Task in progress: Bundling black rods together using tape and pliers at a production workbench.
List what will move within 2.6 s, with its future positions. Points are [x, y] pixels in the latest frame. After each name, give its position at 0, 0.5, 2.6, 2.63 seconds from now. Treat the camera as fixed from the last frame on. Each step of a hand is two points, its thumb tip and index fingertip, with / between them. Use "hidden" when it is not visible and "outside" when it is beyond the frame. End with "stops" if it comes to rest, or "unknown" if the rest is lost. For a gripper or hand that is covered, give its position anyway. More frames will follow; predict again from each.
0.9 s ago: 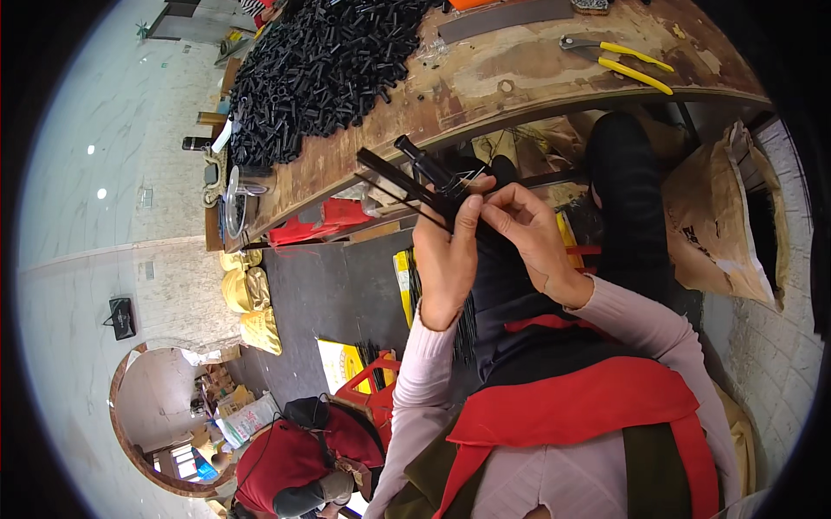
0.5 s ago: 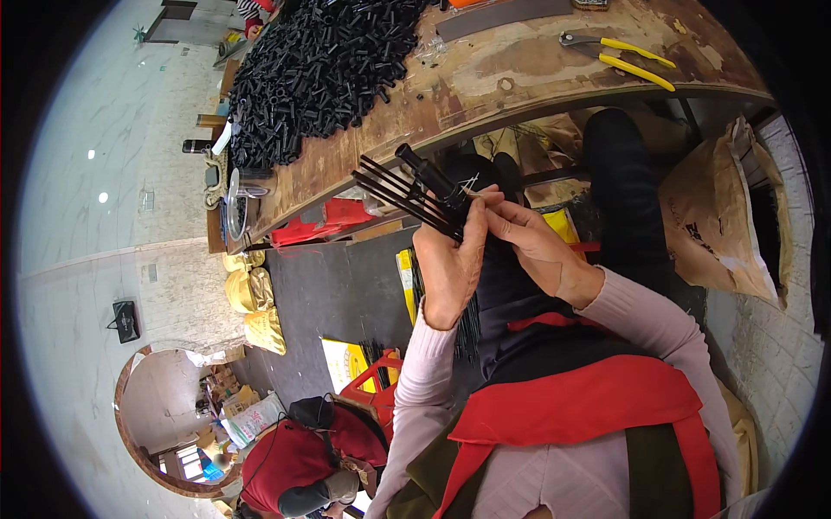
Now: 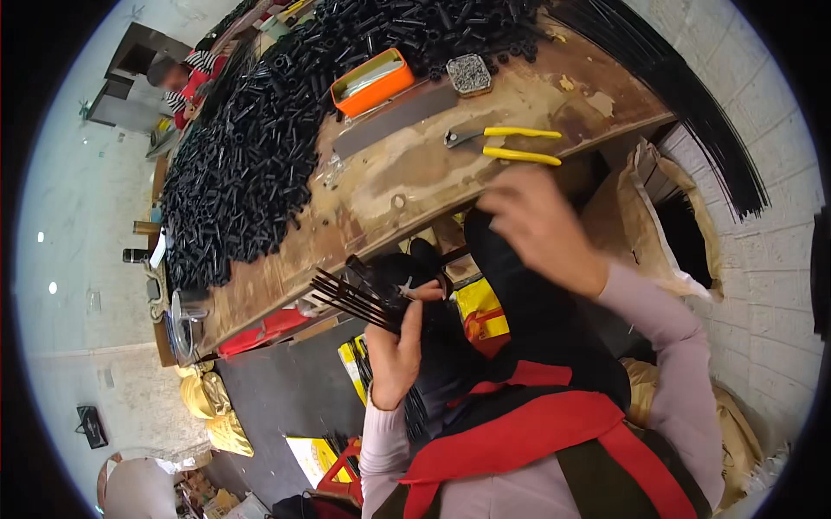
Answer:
bundle of black rods with plastic hub: [377, 298] [397, 280] [387, 312] [391, 314]
yellow-handled pliers: [501, 143] [526, 146] [487, 324] [488, 326]
left hand: [417, 301]/[433, 294] [434, 292]/[431, 266] [425, 336]/[443, 292] [426, 338]/[444, 298]
right hand: [495, 234]/[489, 201] [527, 165]/[522, 165] [476, 315]/[511, 328] [476, 310]/[516, 344]

